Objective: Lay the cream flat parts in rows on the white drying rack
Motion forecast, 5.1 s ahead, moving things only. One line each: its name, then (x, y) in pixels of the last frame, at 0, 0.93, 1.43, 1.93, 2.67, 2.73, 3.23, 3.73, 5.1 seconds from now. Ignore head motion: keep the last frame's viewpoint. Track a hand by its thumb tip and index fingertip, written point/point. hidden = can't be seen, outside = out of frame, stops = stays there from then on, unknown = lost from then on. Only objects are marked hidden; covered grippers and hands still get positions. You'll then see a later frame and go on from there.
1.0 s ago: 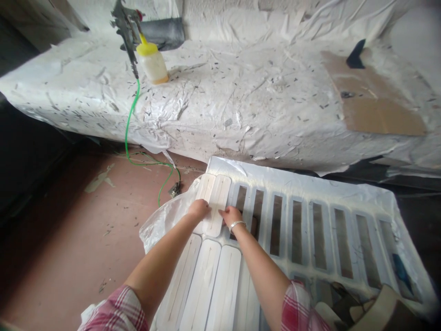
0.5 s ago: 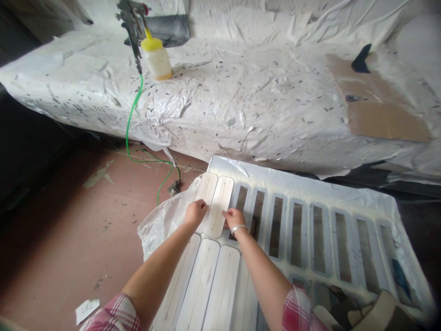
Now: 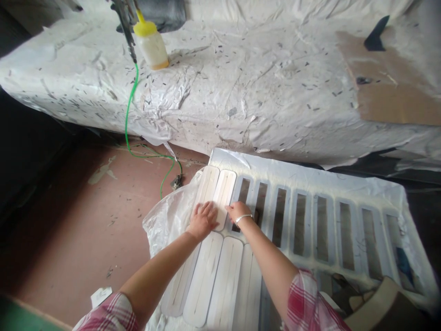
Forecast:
cream flat part with slit: (223, 198) (232, 205) (261, 189) stops
cream flat part with dark flap: hidden hidden outside (399, 324) (235, 242) (228, 235) (235, 198) (241, 207) (238, 204)
left hand: (216, 222)/(216, 210) (212, 224)/(215, 214) (213, 227)/(214, 215) (263, 265)/(261, 244) (232, 233)/(223, 244) (229, 226)/(220, 236) (234, 190)/(234, 194) (239, 199)/(236, 205) (229, 222)/(231, 211)

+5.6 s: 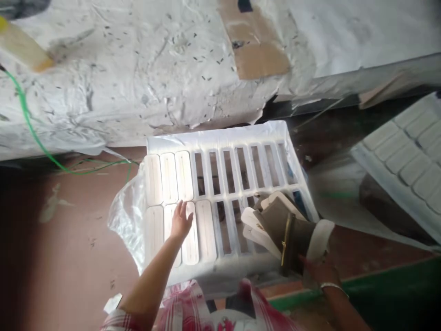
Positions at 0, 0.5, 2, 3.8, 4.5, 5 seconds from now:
cream flat part with dark flap: (317, 243) (339, 264) (229, 231) (221, 225) (220, 230) (221, 229)
left hand: (191, 212)/(186, 202) (197, 242)/(202, 232) (228, 244)/(230, 247) (221, 235)/(221, 248) (217, 228)/(215, 212) (219, 238)/(217, 216)
right hand: (301, 252)/(324, 250) (340, 276)/(337, 268) (233, 212)/(228, 205) unknown

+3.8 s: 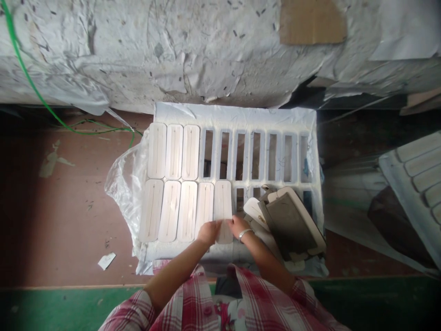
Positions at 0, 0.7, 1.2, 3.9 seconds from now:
cream flat part with dark flap: (223, 211) (220, 215) (221, 215) (229, 198)
left hand: (220, 220)/(218, 232) (217, 212)/(217, 197) (217, 222)/(219, 201) (204, 148)/(202, 156)

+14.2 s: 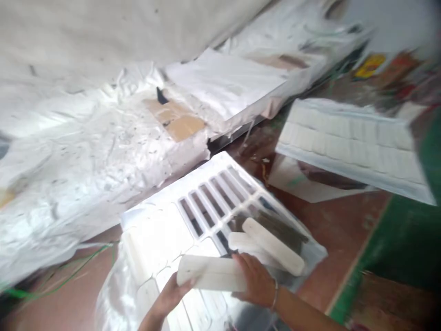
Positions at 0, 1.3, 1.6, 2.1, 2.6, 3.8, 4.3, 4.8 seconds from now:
cream flat part with slit: (212, 273) (184, 218) (191, 218) (187, 219) stops
cream flat part with dark flap: hidden hidden hidden hidden hidden (259, 234) (219, 264) hidden
left hand: (191, 276)/(194, 273) (181, 214)/(179, 213) (184, 217)/(182, 219) (178, 228)/(177, 223) (189, 234)/(182, 221) (216, 257)/(212, 249) (221, 255)/(219, 243) (178, 221)/(180, 216)
right hand: (227, 298)/(225, 258) (189, 231)/(199, 219) (197, 225)/(199, 222) (197, 223)/(197, 222) (193, 223)/(195, 222) (273, 250)/(272, 230) (225, 241)/(210, 241) unknown

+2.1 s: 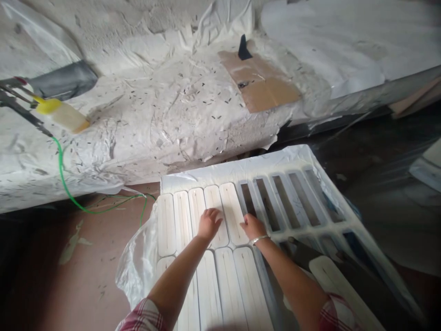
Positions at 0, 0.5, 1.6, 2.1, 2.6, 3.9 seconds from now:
cream flat part with dark flap: hidden hidden (354, 301) outside hidden (250, 209)
left hand: (220, 218)/(220, 212) (230, 231)/(226, 212) (267, 291)/(260, 270) (305, 322)/(297, 290) (236, 220)/(235, 210) (245, 209)/(243, 216)
right hand: (243, 224)/(244, 223) (238, 222)/(241, 220) outside/(389, 313) (322, 305)/(293, 288) unknown

